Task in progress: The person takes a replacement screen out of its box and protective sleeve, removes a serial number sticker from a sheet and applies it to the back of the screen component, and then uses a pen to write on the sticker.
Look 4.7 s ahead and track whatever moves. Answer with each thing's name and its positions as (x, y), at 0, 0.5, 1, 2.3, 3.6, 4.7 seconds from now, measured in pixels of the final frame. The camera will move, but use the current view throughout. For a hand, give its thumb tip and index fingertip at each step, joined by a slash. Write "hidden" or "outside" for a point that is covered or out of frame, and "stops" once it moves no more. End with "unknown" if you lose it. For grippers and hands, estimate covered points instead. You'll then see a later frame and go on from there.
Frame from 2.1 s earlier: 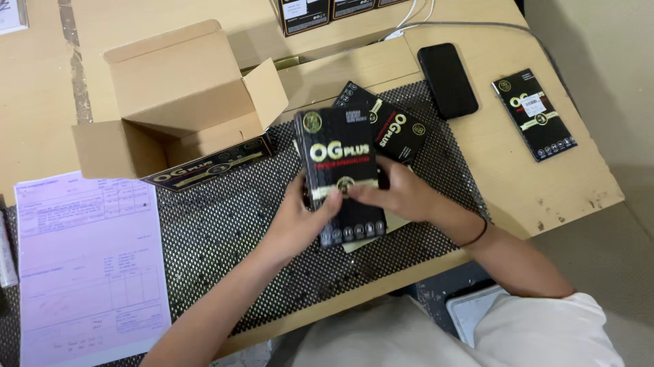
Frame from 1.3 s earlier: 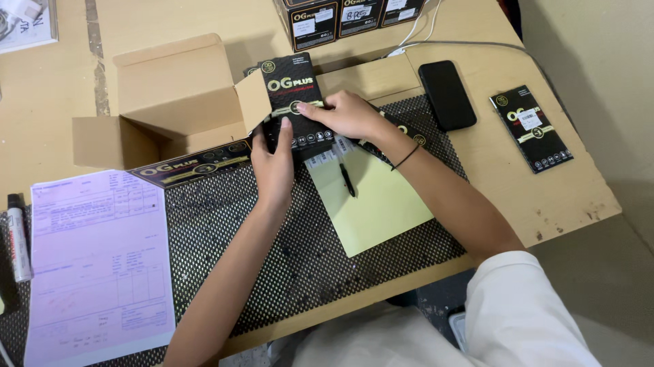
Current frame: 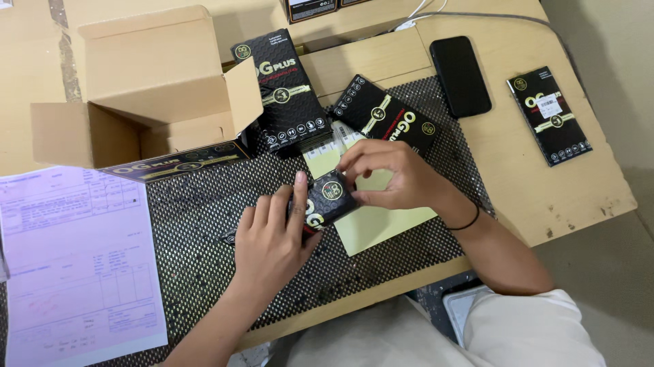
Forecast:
black OG Plus screen box: (296, 214) (309, 202) (273, 211) stops
replacement phone screen: hidden (363, 126) (344, 187) (288, 172) (314, 153) (314, 154)
left hand: (316, 228)/(307, 176) (326, 220)/(294, 170) (317, 216)/(338, 208) (256, 214)/(276, 208) (318, 236)/(338, 228) (337, 235)/(339, 224)
right hand: (344, 200)/(347, 188) (411, 98)/(403, 111) (364, 148)/(356, 123) (323, 248)/(328, 242) (343, 195)/(340, 207) (340, 199)/(340, 212)

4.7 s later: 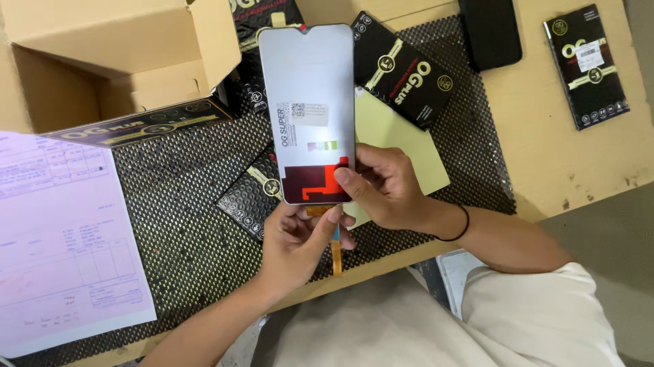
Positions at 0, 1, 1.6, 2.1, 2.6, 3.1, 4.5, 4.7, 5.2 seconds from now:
replacement phone screen: (310, 114) (319, 95) (289, 159) (301, 205) (249, 185) (334, 136) (259, 136) (271, 141) (269, 145)
clear printed protective film: hidden hidden hidden hidden (249, 185) (334, 136) (371, 210) (374, 213) (362, 215)
left hand: (338, 212)/(340, 199) (344, 269)/(346, 254) (350, 231)/(336, 231) (320, 236)/(329, 226) (155, 207)/(170, 197) (334, 201)/(315, 177) (303, 216)/(259, 182) (305, 220)/(269, 190) (305, 220)/(270, 186)
right hand: (341, 171)/(341, 186) (339, 137)/(348, 155) (334, 191)/(343, 208) (326, 204)/(331, 241) (320, 190)/(313, 170) (376, 77)/(384, 75) (444, 168)/(443, 161) (443, 169)/(443, 156) (425, 185)/(429, 173)

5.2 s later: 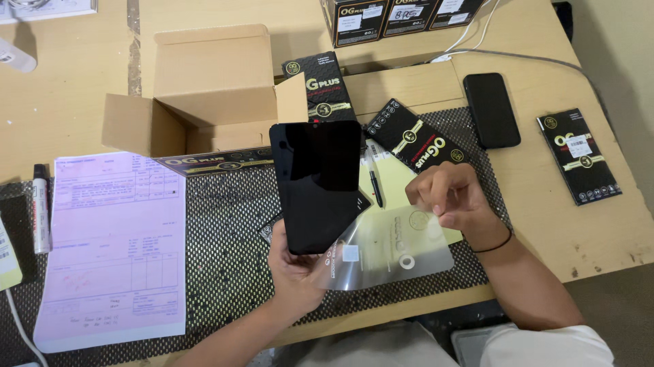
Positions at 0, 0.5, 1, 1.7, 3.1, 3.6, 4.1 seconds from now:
replacement phone screen: (317, 186) (307, 175) (365, 195) (347, 228) (345, 169) (334, 160) (363, 195)
clear printed protective film: (386, 245) (374, 239) (376, 198) (350, 220) (358, 207) (372, 236) (399, 267)
left hand: (338, 248)/(312, 218) (333, 238)/(304, 206) (344, 240)/(351, 211) (300, 206)/(326, 210) (308, 206)/(328, 203) (320, 231)/(312, 201) (337, 267)/(333, 230)
right hand: (437, 220)/(441, 214) (430, 220)/(436, 215) (421, 162)/(433, 171) (421, 192)/(433, 196) (421, 202)/(434, 199) (445, 214)/(448, 204) (476, 224)/(476, 219)

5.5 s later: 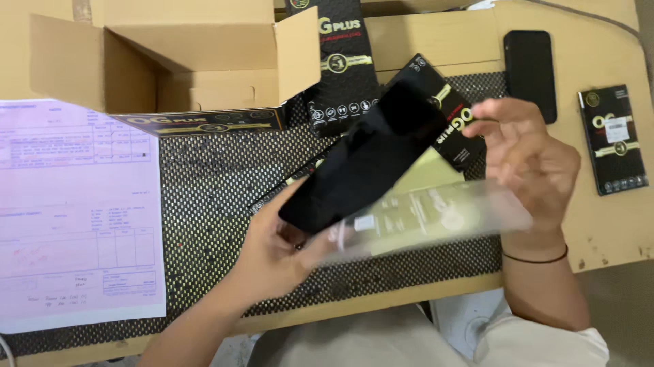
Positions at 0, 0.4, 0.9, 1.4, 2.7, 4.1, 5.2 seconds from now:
black OG Plus screen box: (445, 107) (445, 107) (445, 107) (445, 107) (445, 107) (445, 107) (460, 70)
replacement phone screen: (362, 158) (370, 153) (364, 146) (375, 166) (385, 170) (362, 174) (341, 175)
clear printed protective film: (419, 219) (392, 174) (364, 146) (375, 166) hidden hidden hidden
left hand: (337, 234)/(327, 175) (359, 218)/(353, 183) (345, 190)/(350, 180) (363, 202)/(368, 193) (389, 253)/(391, 221) (366, 220)/(367, 191) (350, 215)/(342, 187)
right hand: (501, 168)/(496, 178) (502, 111)/(500, 122) (361, 223)/(345, 218) (435, 127)/(421, 111) (397, 187)/(401, 201) (378, 193)/(377, 200) (436, 145)/(439, 128)

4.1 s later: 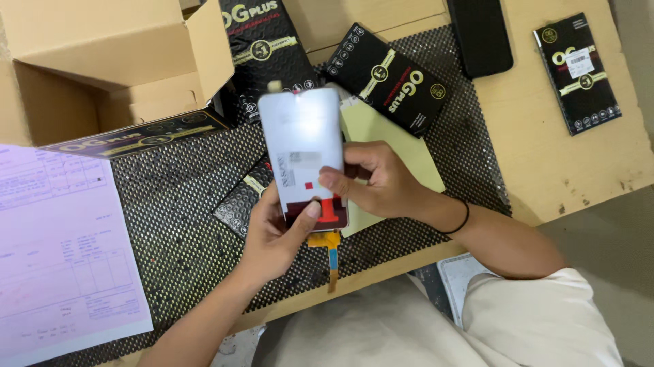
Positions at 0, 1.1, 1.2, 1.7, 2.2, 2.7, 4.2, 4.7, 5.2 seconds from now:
black OG Plus screen box: (387, 79) (399, 31) stops
replacement phone screen: (305, 160) (285, 164) (287, 165) (295, 168) (312, 174) (315, 171) (301, 163) (303, 164) (297, 165)
white barcode sticker: hidden (385, 134) (385, 134) (385, 136) (383, 137) (383, 134) (335, 150) (298, 152) (294, 146)
left hand: (318, 205)/(314, 176) (301, 203)/(290, 176) (302, 203)/(290, 176) (305, 204)/(298, 182) (314, 208)/(308, 192) (317, 206)/(309, 201) (312, 194)/(306, 190) (314, 200)/(306, 192) (307, 201)/(303, 194)
right hand: (323, 176)/(326, 183) (386, 115)/(389, 97) (400, 108)/(404, 96) (390, 133)/(382, 119) (380, 132)/(383, 123) (383, 129)/(376, 120) (349, 154)/(354, 142) (310, 156)/(313, 148) (310, 144)/(340, 111)

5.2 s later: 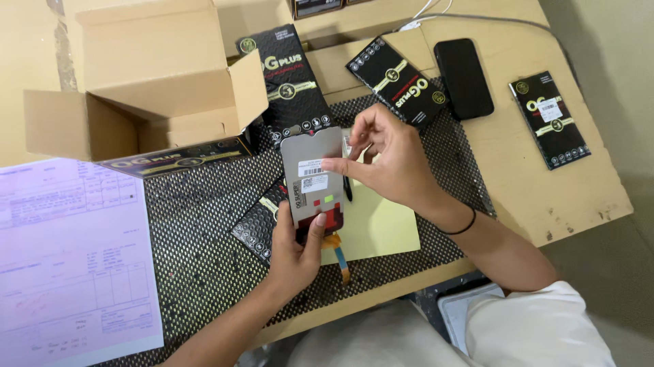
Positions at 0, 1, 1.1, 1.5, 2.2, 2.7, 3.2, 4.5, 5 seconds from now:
replacement phone screen: (314, 183) (289, 190) (293, 197) (303, 204) (322, 218) (323, 223) (319, 222) (317, 219) (322, 217)
white barcode sticker: (313, 167) (279, 179) (286, 185) (295, 194) (316, 214) (317, 220) (316, 218) (312, 214) (319, 200)
black and clear pen: (347, 181) (347, 181) (347, 168) (374, 139) (381, 202) (374, 205) (375, 204) (378, 210) (364, 147)
left hand: (322, 214)/(318, 209) (305, 205)/(288, 187) (293, 201)/(287, 189) (305, 208)/(302, 205) (328, 233)/(335, 231) (331, 235)/(337, 240) (329, 231)/(333, 249) (323, 234)/(327, 238) (322, 216)/(314, 201)
right hand: (327, 166)/(352, 139) (349, 182)/(362, 177) (346, 192)/(356, 177) (387, 176)/(391, 164) (329, 201)/(349, 208) (331, 202)/(352, 215) (328, 200)/(351, 212) (328, 198)/(350, 214) (372, 159)/(384, 143)

